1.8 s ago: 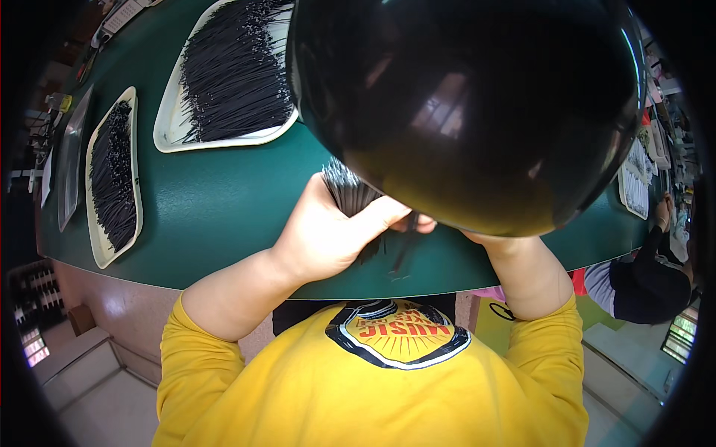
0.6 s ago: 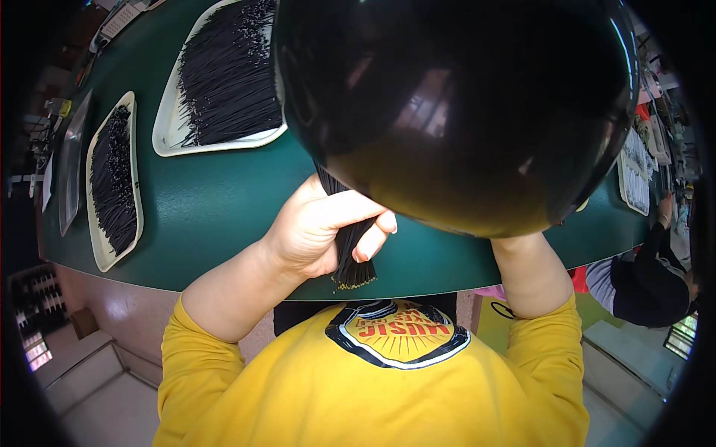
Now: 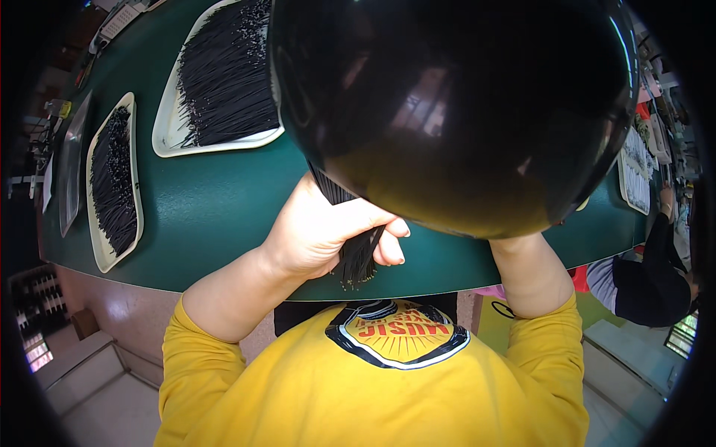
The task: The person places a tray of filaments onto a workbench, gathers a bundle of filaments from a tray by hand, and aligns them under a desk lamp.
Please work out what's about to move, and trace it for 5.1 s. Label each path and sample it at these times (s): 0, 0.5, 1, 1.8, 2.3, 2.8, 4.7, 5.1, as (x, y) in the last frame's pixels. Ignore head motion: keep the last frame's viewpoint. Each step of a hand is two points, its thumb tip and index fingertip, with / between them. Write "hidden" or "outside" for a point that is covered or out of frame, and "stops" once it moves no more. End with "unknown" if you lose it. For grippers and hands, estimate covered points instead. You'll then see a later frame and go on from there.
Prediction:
bundle of black filaments: (349, 223) (330, 202) (320, 193) (329, 201) (348, 230) (350, 222) (352, 235) (353, 232)
left hand: (387, 205)/(396, 205) (374, 197)/(376, 204) (369, 182)/(365, 190) (376, 185)/(375, 195) (380, 207)/(388, 211) (389, 204)/(399, 205) (384, 208)/(396, 215) (392, 207)/(401, 216)
right hand: (448, 183)/(440, 155) (428, 178)/(425, 161) (431, 177)/(431, 156) (434, 168)/(429, 156) (423, 189)/(409, 150) (436, 172)/(428, 145) (413, 193)/(409, 165) (444, 184)/(437, 171)

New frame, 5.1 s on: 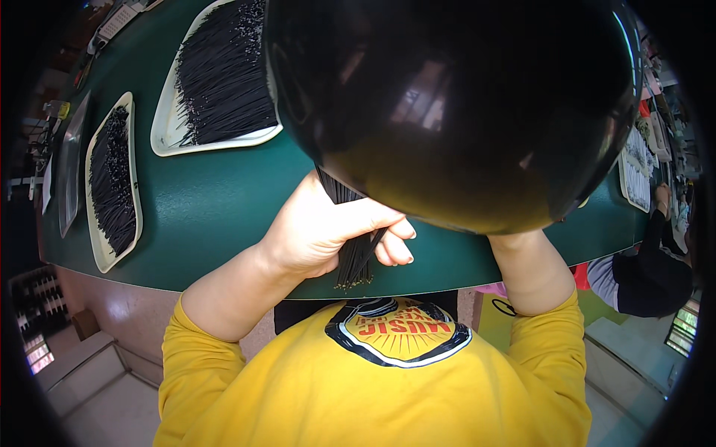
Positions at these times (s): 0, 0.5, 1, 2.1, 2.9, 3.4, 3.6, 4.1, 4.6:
bundle of black filaments: (354, 229) (353, 229) (357, 218) (353, 231) (354, 234) (349, 223) (347, 220) (349, 222) (331, 194)
left hand: (392, 203)/(402, 212) (395, 201)/(413, 199) (406, 208)/(415, 219) (391, 205)/(396, 210) (390, 205)/(398, 211) (389, 202)/(400, 200) (389, 202)/(401, 196) (390, 200)/(407, 196) (382, 193)/(389, 206)
right hand: (445, 180)/(438, 167) (419, 191)/(407, 176) (419, 194)/(410, 156) (431, 187)/(427, 153) (409, 193)/(403, 147) (452, 140)/(432, 133) (452, 140)/(431, 132) (435, 164)/(419, 173) (452, 138)/(441, 124)

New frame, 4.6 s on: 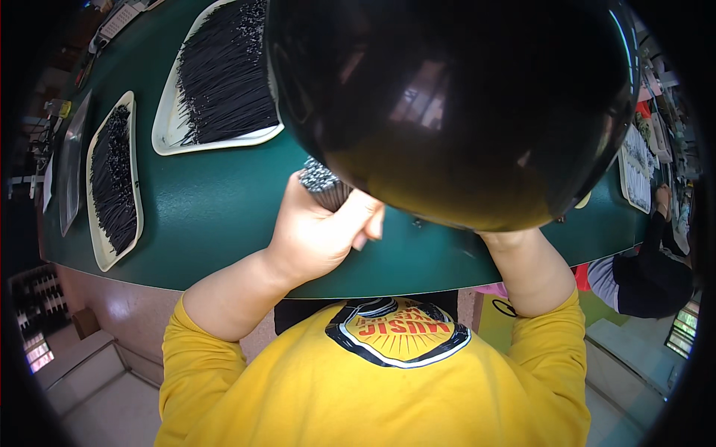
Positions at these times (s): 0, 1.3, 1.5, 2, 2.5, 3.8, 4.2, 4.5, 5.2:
bundle of black filaments: (330, 194) (349, 232) (352, 239) (353, 232) (351, 218) (332, 203) (322, 192) (327, 194) (351, 229)
left hand: (381, 194)/(388, 206) (381, 204)/(393, 202) (383, 207)/(396, 207) (393, 199)/(410, 205) (402, 205)/(411, 212) (384, 192)/(383, 200) (370, 187)/(372, 195) (373, 189)/(376, 197) (391, 204)/(397, 205)
right hand: (451, 138)/(441, 124) (462, 179)/(443, 144) (423, 189)/(413, 152) (429, 175)/(418, 168) (411, 187)/(403, 150) (436, 160)/(431, 151) (437, 173)/(437, 160) (444, 166)/(441, 156) (423, 177)/(411, 154)

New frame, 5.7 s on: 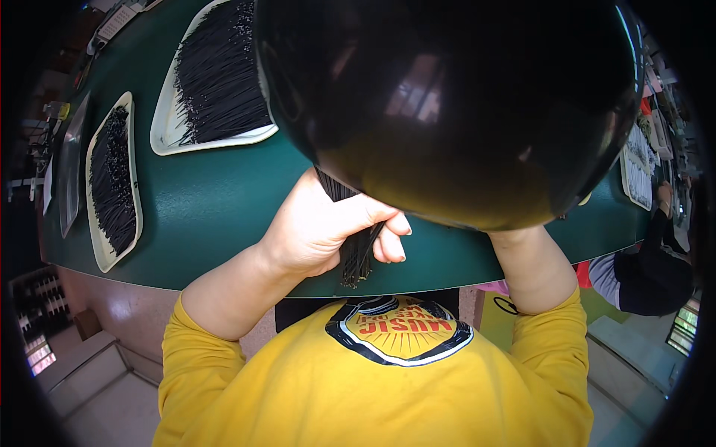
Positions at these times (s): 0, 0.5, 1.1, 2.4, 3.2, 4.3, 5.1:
bundle of black filaments: (352, 227) (358, 227) (351, 228) (346, 209) (351, 220) (357, 205) (343, 207)
left hand: (386, 199)/(399, 207) (401, 190)/(419, 195) (392, 202)/(399, 212) (389, 201)/(402, 204) (382, 187)/(400, 197) (402, 192)/(425, 203) (384, 188)/(392, 199)
right hand: (443, 151)/(425, 153) (445, 151)/(428, 138) (413, 186)/(409, 149) (453, 173)/(446, 178) (459, 172)/(452, 172) (452, 145)/(439, 144) (437, 188)/(424, 167)

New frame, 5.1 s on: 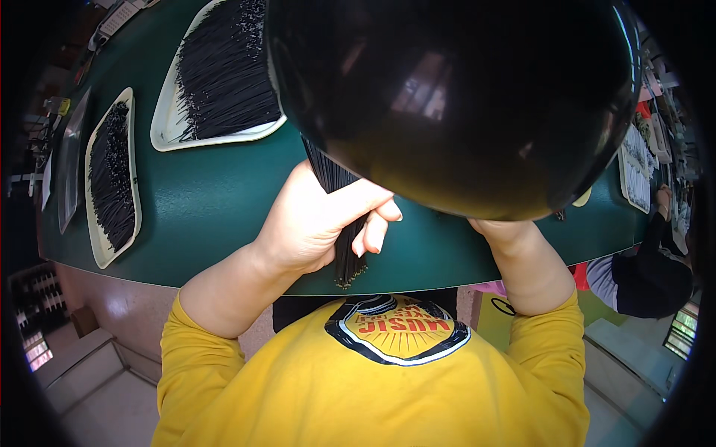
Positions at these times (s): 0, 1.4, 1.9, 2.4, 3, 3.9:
left hand: (384, 186)/(392, 197) (395, 191)/(403, 194) (398, 183)/(410, 195) (388, 177)/(393, 173) (387, 178)/(403, 188) (395, 180)/(394, 198)
right hand: (437, 186)/(424, 166) (452, 159)/(440, 149) (425, 163)/(404, 182) (421, 153)/(407, 161) (525, 95)/(525, 63) (449, 165)/(446, 148)

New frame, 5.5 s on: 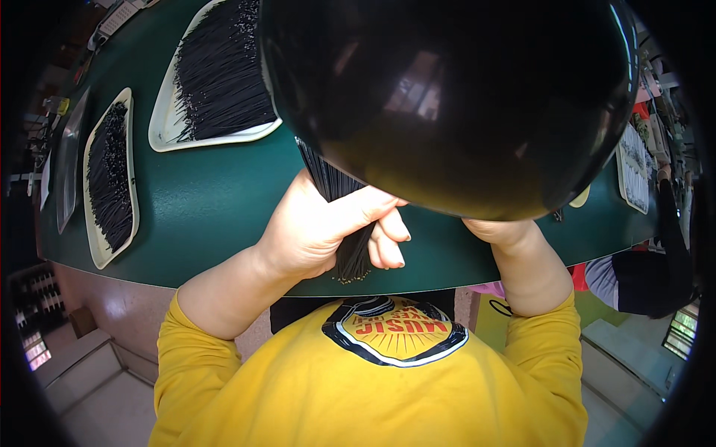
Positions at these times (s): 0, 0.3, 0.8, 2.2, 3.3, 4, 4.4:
left hand: (386, 194)/(401, 202) (389, 181)/(403, 194) (394, 199)/(395, 212) (390, 196)/(405, 207) (391, 194)/(405, 206) (394, 195)/(408, 210) (401, 194)/(398, 213)
right hand: (427, 180)/(408, 154) (483, 129)/(470, 115) (451, 163)/(434, 158) (448, 155)/(435, 147) (434, 196)/(425, 152) (421, 191)/(416, 156) (437, 182)/(426, 167)

